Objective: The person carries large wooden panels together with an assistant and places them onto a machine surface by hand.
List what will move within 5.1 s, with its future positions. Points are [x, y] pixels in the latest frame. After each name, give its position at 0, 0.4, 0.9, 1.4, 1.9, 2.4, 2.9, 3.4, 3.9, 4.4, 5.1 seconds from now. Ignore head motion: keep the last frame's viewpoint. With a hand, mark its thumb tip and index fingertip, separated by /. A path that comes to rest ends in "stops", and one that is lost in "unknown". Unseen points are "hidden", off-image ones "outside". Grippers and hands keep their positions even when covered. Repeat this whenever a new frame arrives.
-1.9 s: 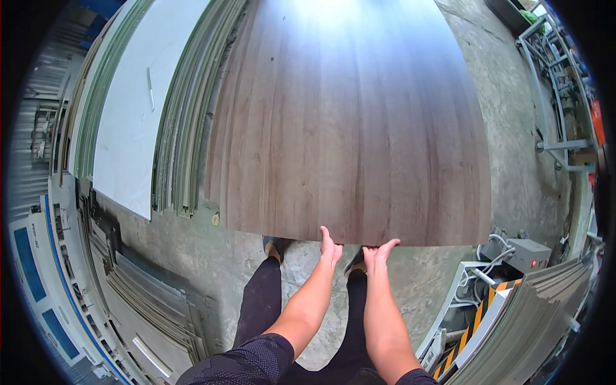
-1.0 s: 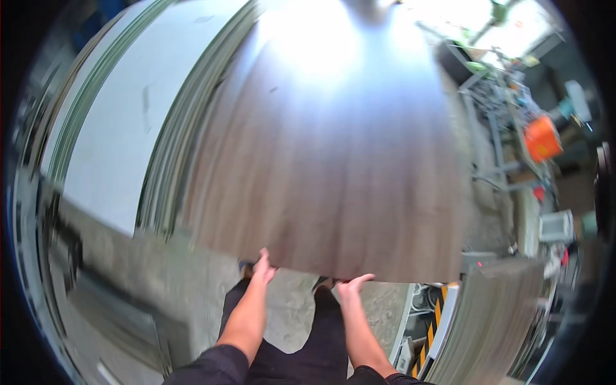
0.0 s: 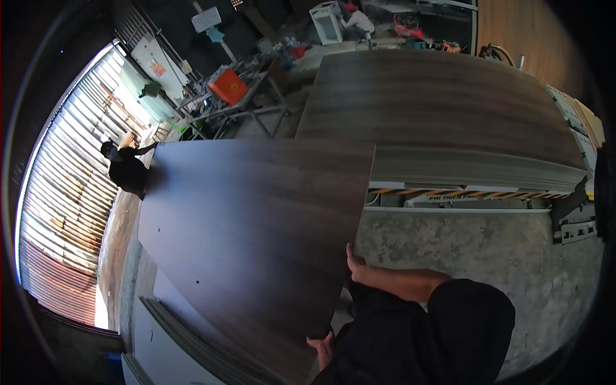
large brown wood-grain panel: [245, 221] [301, 214] [364, 205] [408, 198] [444, 177] [479, 169] [505, 138] [535, 149] [543, 142] [543, 120] [552, 109]
left hand: [304, 332]/[322, 324] [358, 346]/[375, 335] [430, 332]/[441, 316] [489, 329]/[493, 311] [513, 306]/[512, 296] [519, 296]/[519, 285] [550, 237]/[547, 235] [571, 203]/[567, 202] [575, 226]/[568, 227] [575, 191]/[570, 198] [577, 166]/[573, 174]
right hand: [347, 243]/[352, 258] [418, 236]/[409, 250] [481, 209]/[471, 229] [524, 212]/[518, 227] [539, 204]/[534, 221] [546, 191]/[540, 207] [569, 228]/[560, 233] [573, 226]/[566, 227] [577, 191]/[574, 198] [587, 169]/[586, 173] [581, 165]/[578, 159]

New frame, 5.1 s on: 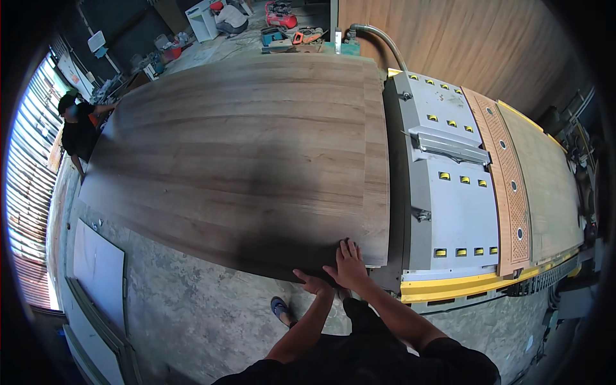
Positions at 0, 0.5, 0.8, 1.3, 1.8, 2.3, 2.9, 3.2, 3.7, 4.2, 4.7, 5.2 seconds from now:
large brown wood-grain panel: [236, 149] [247, 144] [235, 146] [225, 150] [229, 143] [148, 134] stops
left hand: [294, 269]/[302, 270] [315, 247]/[316, 261] [322, 248]/[321, 257] [249, 312]/[250, 318] [273, 347]/[286, 357] [236, 332]/[250, 341] [183, 325]/[192, 329] [181, 342]/[192, 343] [155, 296]/[165, 297] [86, 282]/[90, 281] [114, 309]/[120, 312] [103, 322]/[106, 320]
right hand: [326, 268]/[340, 248] [334, 240]/[356, 220] [332, 238]/[357, 222] [341, 242]/[363, 222] [333, 239]/[358, 224] [330, 222]/[353, 217] [150, 184]/[156, 176] [126, 161]/[131, 157] [107, 172]/[111, 164] [87, 244]/[89, 239] [85, 266]/[90, 267] [78, 281]/[81, 281]

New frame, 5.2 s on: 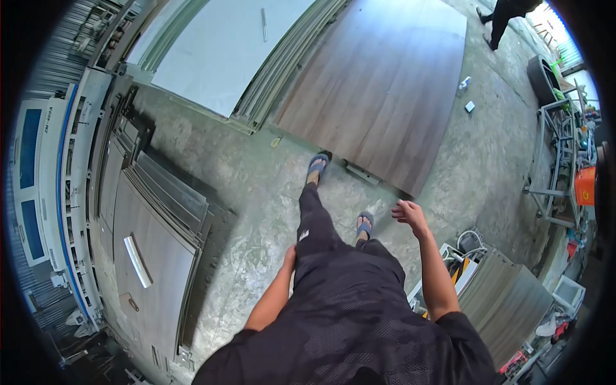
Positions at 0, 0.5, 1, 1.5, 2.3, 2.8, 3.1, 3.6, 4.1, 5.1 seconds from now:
large brown wood-grain panel: [385, 77] [385, 77] [385, 77] [375, 133] [390, 99] [413, 87] [432, 71] [442, 70] [445, 73] [531, 164]
left hand: [300, 243]/[305, 246] [294, 166]/[293, 174] [319, 143]/[318, 152] [314, 139]/[316, 148] [332, 152]/[336, 157] [319, 144]/[325, 149] [321, 140]/[329, 146] [328, 145]/[336, 152] [329, 147]/[337, 153] [339, 148]/[351, 154]
right hand: [403, 204]/[399, 208] [394, 207]/[385, 213] [398, 182]/[390, 190] [405, 188]/[396, 191] [392, 178]/[377, 180] [407, 183]/[397, 182] [416, 183]/[404, 181] [426, 185]/[416, 184] [429, 185]/[417, 185] [460, 234]/[442, 230]

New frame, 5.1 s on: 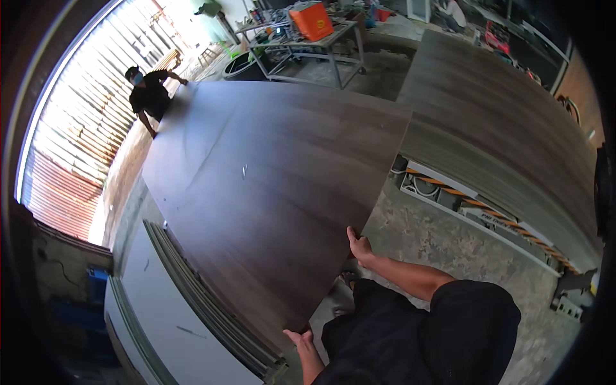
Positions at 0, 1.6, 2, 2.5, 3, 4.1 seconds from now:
large brown wood-grain panel: [260, 173] [528, 222] [555, 232] [590, 244] [598, 221] hidden
left hand: [282, 329]/[289, 319] [506, 349]/[504, 338] [535, 346]/[533, 337] [570, 313]/[568, 308] unknown
right hand: [349, 228]/[352, 240] [557, 247]/[549, 252] [559, 301]/[555, 301] unknown

